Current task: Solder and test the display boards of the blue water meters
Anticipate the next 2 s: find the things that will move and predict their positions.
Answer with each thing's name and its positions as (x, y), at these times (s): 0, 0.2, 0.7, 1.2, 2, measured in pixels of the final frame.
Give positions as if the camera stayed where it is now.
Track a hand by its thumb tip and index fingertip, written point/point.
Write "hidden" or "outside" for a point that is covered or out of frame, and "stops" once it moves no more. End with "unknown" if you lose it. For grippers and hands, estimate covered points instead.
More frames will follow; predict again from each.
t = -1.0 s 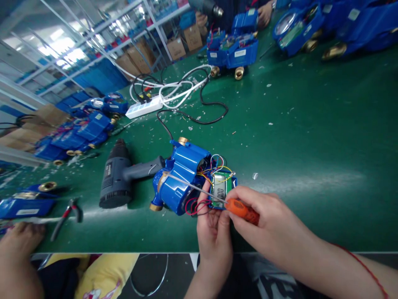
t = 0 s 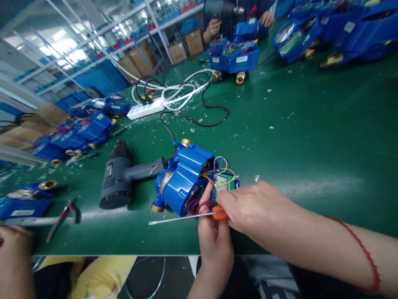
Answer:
orange-handled screwdriver: (219, 208) (220, 212) (266, 162) (243, 183) (245, 183)
green LCD display board in blue holder: (226, 185) (224, 188) (226, 193) (226, 195) (225, 197)
left hand: (226, 206)/(208, 183) (227, 205)/(209, 183) (226, 206)/(207, 185) (218, 209)/(208, 189) (207, 207)/(200, 187)

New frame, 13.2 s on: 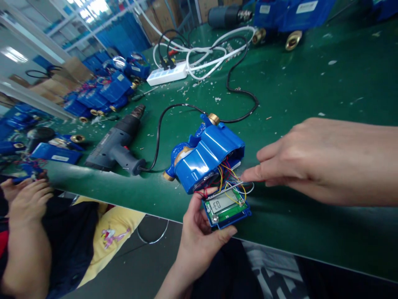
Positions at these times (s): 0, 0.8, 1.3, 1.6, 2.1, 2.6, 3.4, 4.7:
orange-handled screwdriver: (241, 183) (241, 176) (238, 172) (238, 172) (236, 171) (244, 178) (243, 175) (321, 137)
green LCD display board in blue holder: (226, 206) (227, 208) (228, 210) (227, 212) (225, 214) (225, 212) (222, 212) (256, 190)
left hand: (238, 229)/(217, 192) (239, 232)/(219, 194) (238, 237)/(220, 194) (234, 242)/(220, 195) (230, 247)/(218, 194) (232, 240)/(214, 193) (225, 241)/(215, 193) (273, 217)/(235, 183)
right hand: (272, 174)/(245, 182) (265, 165)/(241, 175) (256, 161)/(238, 167) (254, 166)/(238, 169) (255, 159)/(235, 169) (287, 177)/(250, 176) (263, 175)/(242, 178) (304, 157)/(305, 158)

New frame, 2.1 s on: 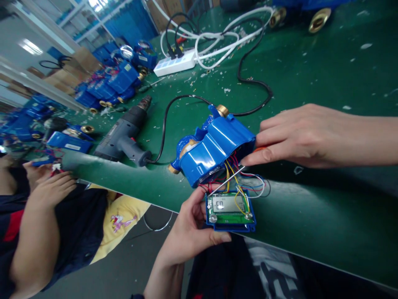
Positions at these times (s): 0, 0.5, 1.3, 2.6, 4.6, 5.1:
orange-handled screwdriver: (244, 167) (252, 174) (251, 172) (348, 132) (309, 152) (298, 139)
green LCD display board in blue holder: (229, 210) (229, 208) (227, 209) (264, 188) (267, 171) (271, 172)
left hand: (234, 244)/(223, 190) (236, 237)/(219, 188) (228, 238)/(220, 188) (283, 217)/(242, 179) unknown
right hand: (265, 155)/(242, 165) (305, 175)/(259, 173) (273, 172)/(249, 175) (325, 154)/(324, 156) (296, 161)/(275, 162) (286, 155)/(280, 163)

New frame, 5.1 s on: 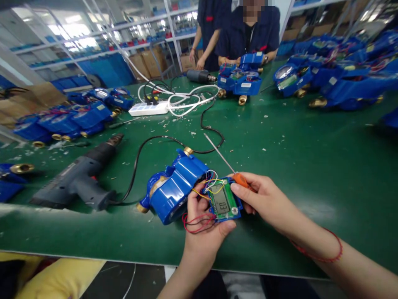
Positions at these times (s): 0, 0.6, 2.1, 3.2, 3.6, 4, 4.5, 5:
orange-handled screwdriver: (235, 174) (236, 173) (234, 171) (253, 204) (233, 213) (224, 208) (218, 215) (217, 217)
green LCD display board in blue holder: (223, 199) (224, 199) (223, 199) (222, 189) (221, 191) (219, 190) stops
left hand: (235, 220)/(206, 185) (216, 214)/(206, 184) (214, 210)/(203, 181) (230, 203)/(206, 181) (229, 208)/(206, 187) (230, 205)/(208, 187) (230, 208)/(207, 186) (230, 209)/(207, 186)
right hand: (229, 186)/(230, 192) (230, 183)/(233, 191) (229, 183)/(235, 191) (247, 212)/(242, 211) (240, 213)/(237, 219) (240, 212)/(237, 215) (241, 211)/(233, 214) (242, 213)/(232, 214)

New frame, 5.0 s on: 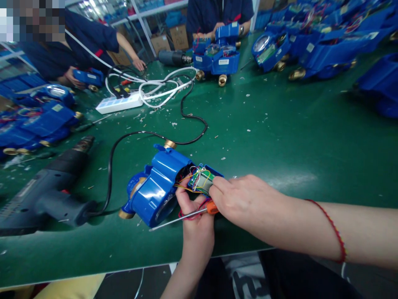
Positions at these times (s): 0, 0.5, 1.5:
orange-handled screwdriver: (206, 208) (238, 154) (247, 176)
green LCD display board in blue holder: (204, 180) (211, 186) (209, 183)
right hand: (231, 199)/(221, 203) (241, 165)/(240, 168) (243, 187)/(241, 194)

